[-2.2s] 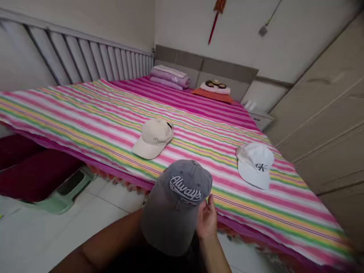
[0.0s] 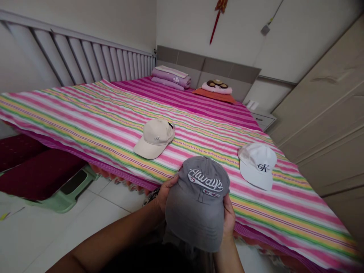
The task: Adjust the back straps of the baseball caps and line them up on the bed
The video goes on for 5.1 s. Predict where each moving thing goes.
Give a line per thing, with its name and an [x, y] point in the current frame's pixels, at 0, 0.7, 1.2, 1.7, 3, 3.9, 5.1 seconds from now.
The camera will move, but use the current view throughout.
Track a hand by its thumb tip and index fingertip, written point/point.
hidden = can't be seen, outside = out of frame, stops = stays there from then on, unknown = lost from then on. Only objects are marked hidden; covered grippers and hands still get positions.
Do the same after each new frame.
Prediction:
gray "Always" baseball cap: [200, 197] [195, 204] [199, 209] [199, 203] [192, 203] [215, 154] [215, 155]
left hand: [180, 177]/[192, 184] [177, 171]/[193, 174] [175, 174]/[193, 173] [176, 173]/[201, 169] [184, 184]/[194, 192] [206, 146]/[208, 146] [206, 152]/[206, 148]
right hand: [223, 191]/[218, 188] [234, 201]/[218, 196] unknown

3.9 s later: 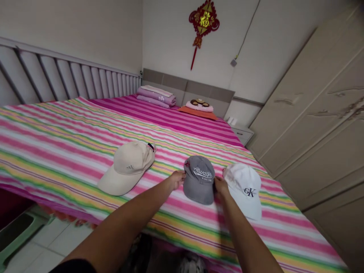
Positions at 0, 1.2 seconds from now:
right hand: [212, 171]/[210, 172] [201, 160]/[204, 161]

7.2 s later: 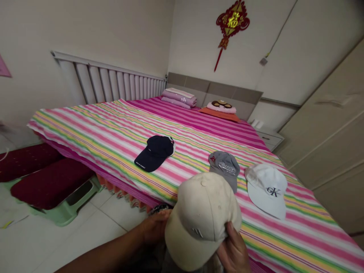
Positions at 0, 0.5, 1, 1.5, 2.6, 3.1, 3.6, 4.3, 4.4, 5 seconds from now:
beige baseball cap: [202, 216] [202, 223] [207, 230] [212, 228] [206, 242] [200, 252] [195, 259] [197, 258] [197, 258] [192, 258]
left hand: [170, 218]/[179, 214] [177, 185]/[189, 192] [186, 184]/[196, 194] [183, 188]/[194, 183] [189, 199]/[193, 199] [197, 205]/[199, 205] [203, 212]/[203, 212] [206, 214]/[207, 213] [206, 214]/[207, 214] [195, 211]/[198, 211]
right hand: [228, 219]/[220, 206] [243, 216]/[229, 210] unknown

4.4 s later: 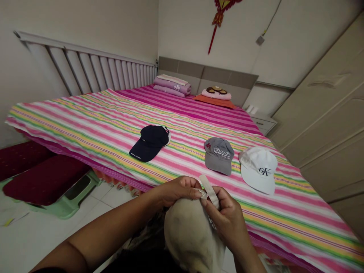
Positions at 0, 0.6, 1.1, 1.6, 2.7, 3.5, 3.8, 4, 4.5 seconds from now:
left hand: [201, 195]/[202, 195] [190, 193]/[193, 194] [189, 193]/[193, 194] [194, 196]/[196, 195] [196, 196]/[197, 196] [197, 195]/[197, 195] [196, 195]/[196, 195] [196, 196]/[197, 196] [196, 209]/[197, 191]
right hand: [203, 198]/[203, 193] [212, 197]/[211, 207] [207, 196]/[209, 208] [206, 197]/[209, 208] [205, 197]/[205, 202] stops

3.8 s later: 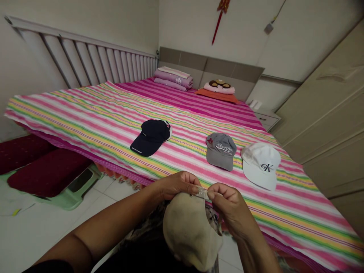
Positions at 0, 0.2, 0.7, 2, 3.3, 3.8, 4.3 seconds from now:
left hand: [198, 191]/[198, 190] [199, 191]/[199, 191] [199, 204]/[199, 187] [203, 199]/[202, 189] [201, 197]/[200, 187] stops
right hand: [207, 191]/[209, 197] [207, 191]/[208, 198] [207, 191]/[209, 198] [207, 192]/[210, 199] [206, 192]/[207, 195] [206, 198]/[205, 192] [205, 199]/[205, 193]

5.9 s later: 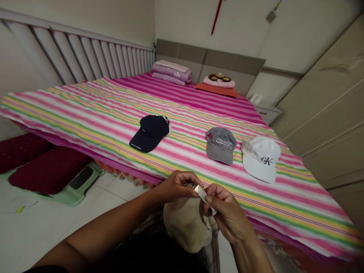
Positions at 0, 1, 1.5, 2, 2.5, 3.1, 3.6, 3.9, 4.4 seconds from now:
beige baseball cap: [187, 221] [187, 221] [185, 221] [184, 221] [184, 220] [194, 220] [195, 225] [197, 224] [199, 222]
left hand: [199, 197]/[202, 187] [203, 196]/[204, 187] [202, 198]/[205, 189] [199, 197]/[202, 188] [198, 197]/[201, 188] [208, 183]/[211, 181] [202, 186]/[199, 186] [197, 183]/[193, 184] [203, 188]/[196, 190]
right hand: [205, 195]/[210, 195] [204, 194]/[203, 201] [203, 196]/[210, 195] [203, 194]/[203, 202] [199, 193]/[199, 203] [211, 185]/[214, 199] [200, 194]/[200, 185] [202, 193]/[203, 190] [200, 196]/[201, 195]

